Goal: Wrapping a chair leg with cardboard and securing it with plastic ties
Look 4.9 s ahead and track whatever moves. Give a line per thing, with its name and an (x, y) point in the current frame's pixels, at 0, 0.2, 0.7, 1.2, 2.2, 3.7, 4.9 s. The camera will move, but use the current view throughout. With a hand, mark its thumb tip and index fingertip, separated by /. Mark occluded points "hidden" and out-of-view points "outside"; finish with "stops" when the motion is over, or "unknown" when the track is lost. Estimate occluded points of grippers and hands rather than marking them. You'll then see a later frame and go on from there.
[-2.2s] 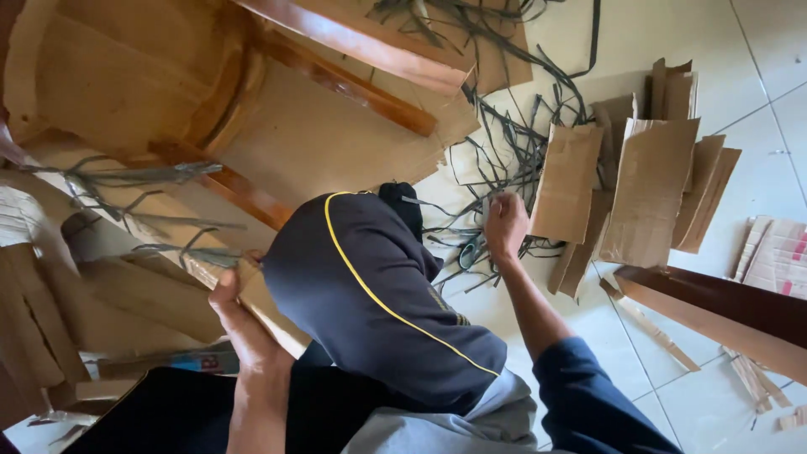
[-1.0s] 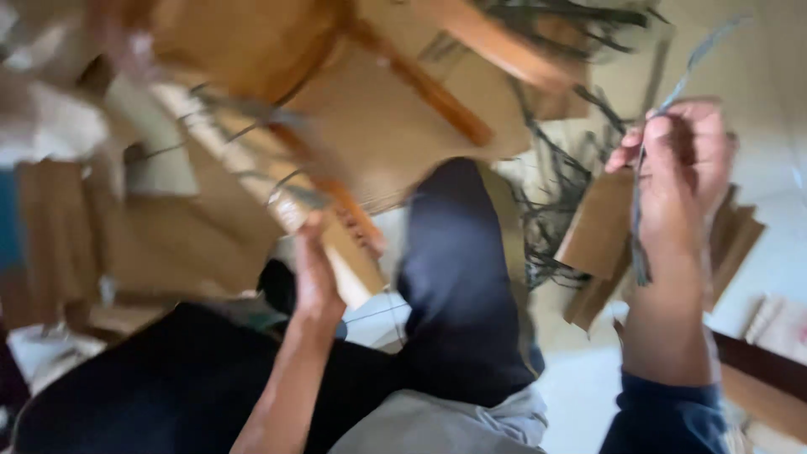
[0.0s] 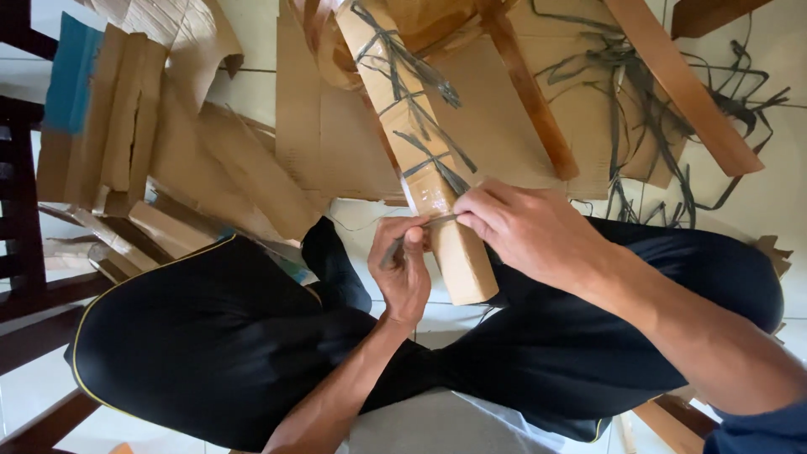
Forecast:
gray plastic tie strip: (439, 221) (444, 220) (447, 223) (449, 220) (443, 223) hidden (457, 225)
left hand: (415, 228)/(428, 220) (414, 230)/(421, 232) (422, 226)/(432, 234) (431, 230)/(435, 232) (410, 234)/(410, 229) (458, 241)/(436, 244) (445, 223)/(442, 235)
right hand: (467, 214)/(465, 211) (489, 208)/(488, 207) (472, 219)/(460, 227) (455, 231)/(459, 230) (476, 210)/(467, 211) (457, 230)/(454, 235) (464, 230)/(468, 232)

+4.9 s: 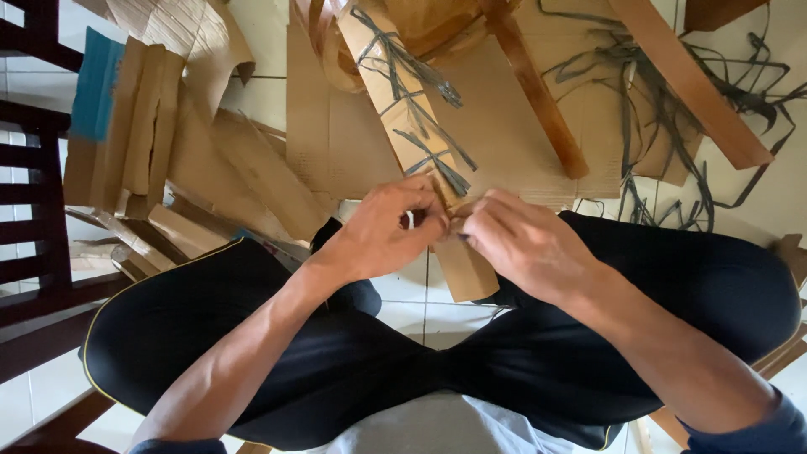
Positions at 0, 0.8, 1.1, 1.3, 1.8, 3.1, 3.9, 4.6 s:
left hand: (441, 221)/(438, 233) (459, 215)/(454, 215) (429, 215)/(428, 222) (432, 222)/(434, 224) (424, 225)/(435, 236) (427, 235)/(436, 238) (456, 228)/(460, 228) (458, 226)/(456, 210)
right hand: (460, 229)/(463, 230) (468, 217)/(470, 221) (477, 218)/(478, 222) (487, 222)/(485, 225) (489, 214)/(485, 226) (477, 225)/(467, 229) (460, 221)/(452, 217) (460, 216)/(460, 220)

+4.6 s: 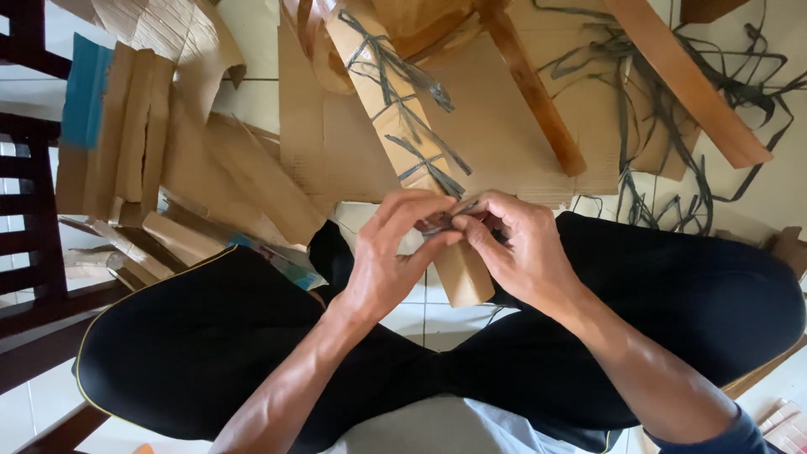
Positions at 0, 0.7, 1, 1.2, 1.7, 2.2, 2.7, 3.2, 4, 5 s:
left hand: (456, 231)/(454, 215) (453, 231)/(450, 222) (453, 229)/(451, 222) (451, 231)/(452, 223) (450, 228)/(449, 221) (459, 234)/(443, 236) (458, 229)/(453, 222) (457, 230)/(449, 225) (454, 229)/(448, 238) (451, 227)/(443, 226)

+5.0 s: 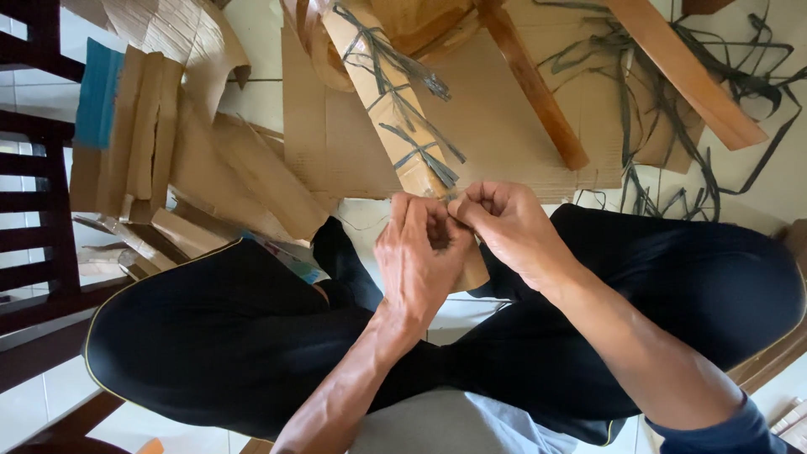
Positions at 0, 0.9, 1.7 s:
right hand: (453, 211)/(450, 219) (460, 198)/(463, 205) (452, 212)/(457, 213)

